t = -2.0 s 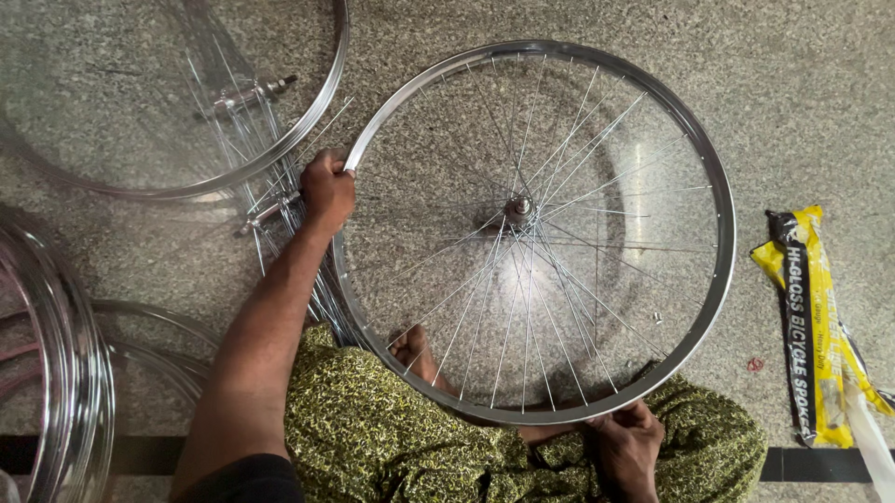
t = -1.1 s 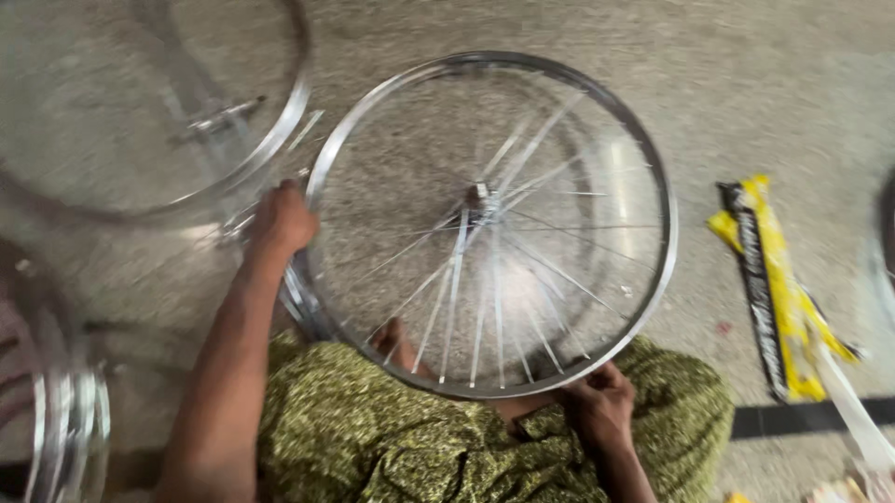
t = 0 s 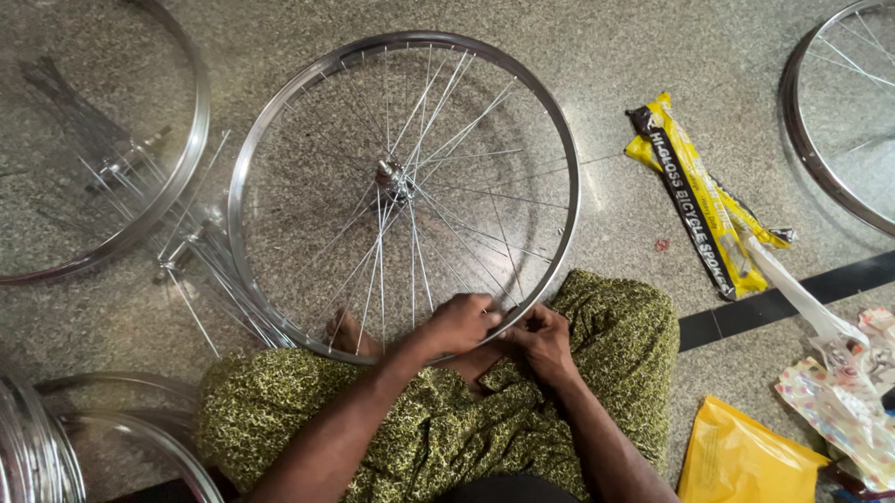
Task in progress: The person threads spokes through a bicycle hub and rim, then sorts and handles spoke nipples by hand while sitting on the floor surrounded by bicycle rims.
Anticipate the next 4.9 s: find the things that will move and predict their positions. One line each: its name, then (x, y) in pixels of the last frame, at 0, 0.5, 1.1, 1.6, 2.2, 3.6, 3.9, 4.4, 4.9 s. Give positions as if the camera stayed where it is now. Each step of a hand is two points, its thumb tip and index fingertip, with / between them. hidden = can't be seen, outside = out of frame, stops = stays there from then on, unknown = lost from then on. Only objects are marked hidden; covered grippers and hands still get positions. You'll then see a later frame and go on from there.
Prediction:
chrome spoked bicycle wheel: (397, 187) (396, 186) (394, 178) (407, 170) (403, 157) (395, 163) (394, 168) stops
left hand: (497, 319)/(494, 327) (500, 318)/(497, 326) (486, 285)/(484, 297) (492, 286)/(489, 287) (449, 221)/(420, 221) (490, 264)/(486, 264) (496, 272)/(488, 269) stops
right hand: (502, 329)/(511, 325) (504, 334)/(510, 329) (537, 317)/(527, 307) (577, 301)/(568, 279) (569, 243)/(566, 239) (526, 304)/(521, 300) (517, 305)/(516, 303) stops

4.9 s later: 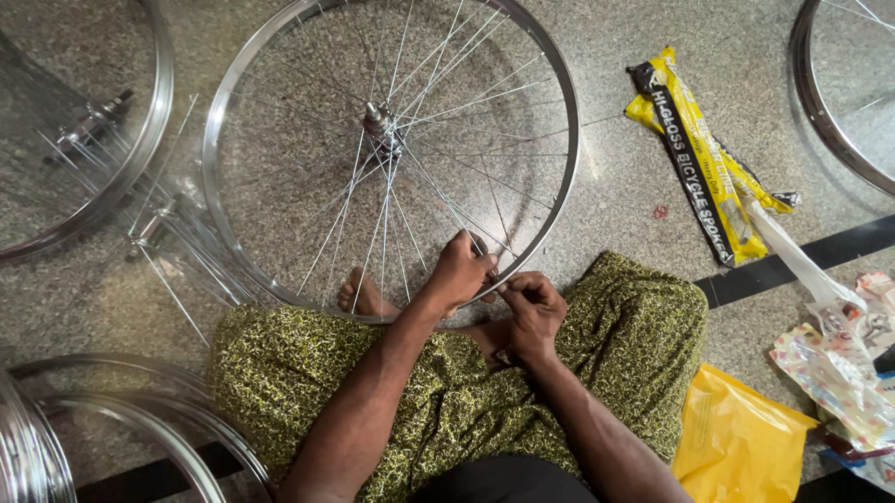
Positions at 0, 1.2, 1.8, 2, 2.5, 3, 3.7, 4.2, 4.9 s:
left hand: (493, 258)/(485, 256) (490, 259)/(481, 257) (488, 261)/(481, 259) (480, 252)/(467, 249) (483, 265)/(477, 276) (491, 266)/(481, 278) (495, 267)/(486, 277) (496, 270)/(486, 281) (497, 268)/(492, 275)

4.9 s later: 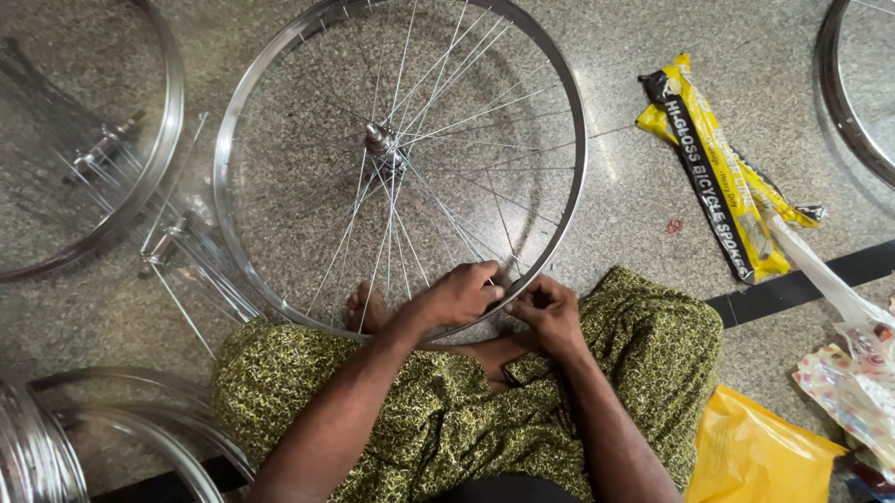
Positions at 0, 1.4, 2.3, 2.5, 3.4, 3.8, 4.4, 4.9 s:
left hand: (504, 288)/(500, 294) (471, 298)/(459, 302) (502, 276)/(498, 284) (506, 272)/(505, 281) (505, 272)/(503, 280) (505, 275)/(497, 288) (503, 278)/(494, 291) (499, 275)/(485, 291)
right hand: (509, 306)/(517, 303) (530, 286)/(527, 289) (520, 287)/(518, 292) (518, 288)/(519, 294) (513, 289)/(523, 286) (510, 294)/(514, 292) stops

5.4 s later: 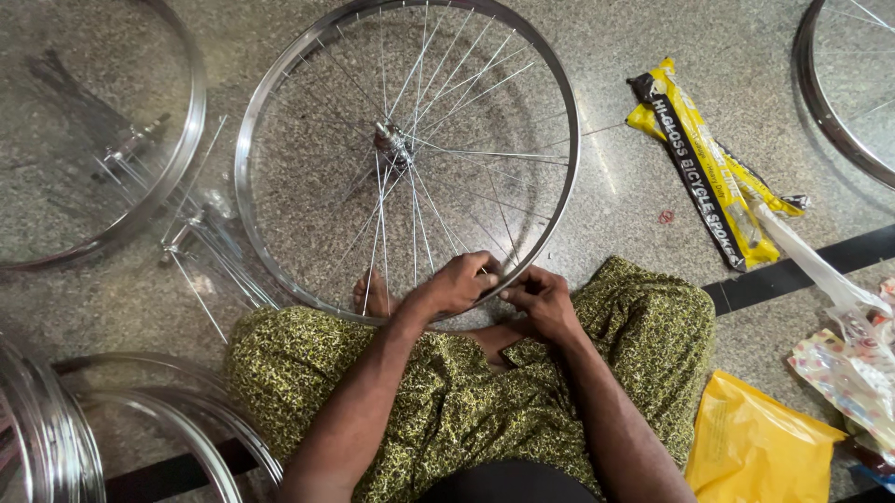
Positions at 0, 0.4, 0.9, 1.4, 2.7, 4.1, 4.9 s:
chrome spoked bicycle wheel: (399, 151) (399, 153) (391, 158) (394, 155) (390, 167) (414, 165) (425, 152)
left hand: (499, 277)/(493, 283) (496, 278)/(488, 291) (451, 239)/(438, 234) (438, 186)/(424, 186) (404, 194)/(409, 203) (427, 204)/(430, 207) (403, 305)/(400, 279)
right hand: (506, 293)/(508, 294) (547, 265)/(548, 254) (561, 246)/(566, 239) (485, 151)/(477, 138) (425, 227)/(426, 237) (488, 234)/(469, 220) (549, 274)/(559, 256)

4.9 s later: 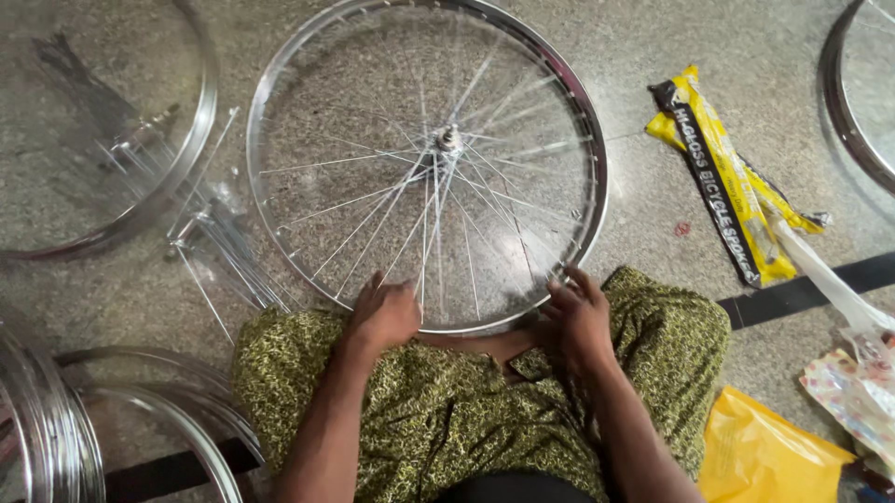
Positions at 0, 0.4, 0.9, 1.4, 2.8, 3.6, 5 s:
chrome spoked bicycle wheel: (441, 154) (408, 138) (388, 130) (393, 138) (394, 137) (399, 133) (390, 141)
left hand: (408, 305)/(406, 279) (499, 257)/(491, 259) (492, 244)/(482, 236) (491, 241)/(483, 235) (490, 239)/(482, 237) (492, 240)/(479, 234) (488, 243)/(479, 244)
right hand: (555, 282)/(565, 265) (567, 247)/(603, 231) (522, 191)/(538, 166) (535, 252)/(529, 245) (535, 232)/(532, 231) (514, 236)/(511, 232) (509, 230)/(510, 220)

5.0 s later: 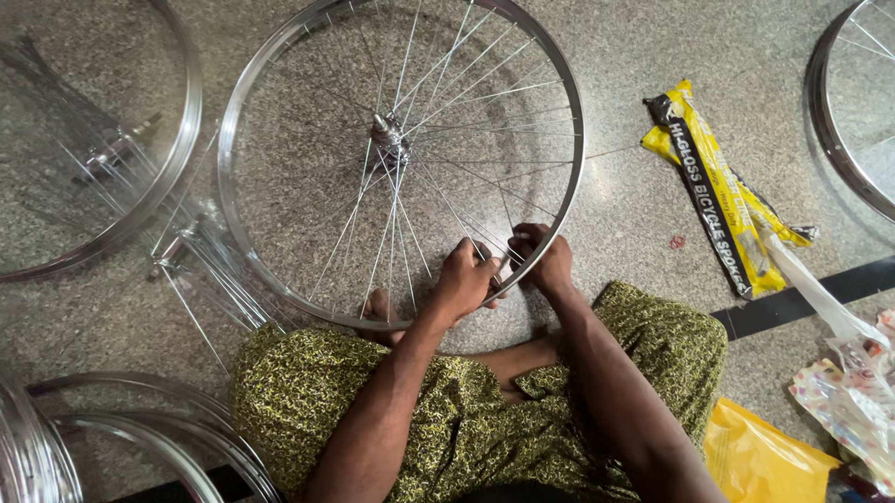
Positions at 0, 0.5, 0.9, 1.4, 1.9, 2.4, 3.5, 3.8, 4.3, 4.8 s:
chrome spoked bicycle wheel: (393, 149) (395, 154) (393, 152) (392, 151) (391, 150) (390, 150) (376, 163) (376, 158) (380, 156) (383, 152)
left hand: (496, 259)/(485, 259) (497, 260)/(488, 258) (494, 258)/(485, 259) (496, 258)/(485, 260) (494, 257)/(484, 259) (494, 256)/(482, 259) (495, 288)/(487, 301) (498, 287)/(492, 293) (497, 282)/(485, 298) (487, 285)/(481, 290)
right hand: (515, 240)/(516, 230) (528, 239)/(524, 243) (519, 297)/(515, 293) (505, 285)/(511, 294) (509, 287)/(510, 292) (505, 291)/(508, 295) (500, 306)/(506, 301) (502, 305)/(507, 298) (506, 297)/(511, 294) (551, 278)/(542, 261)

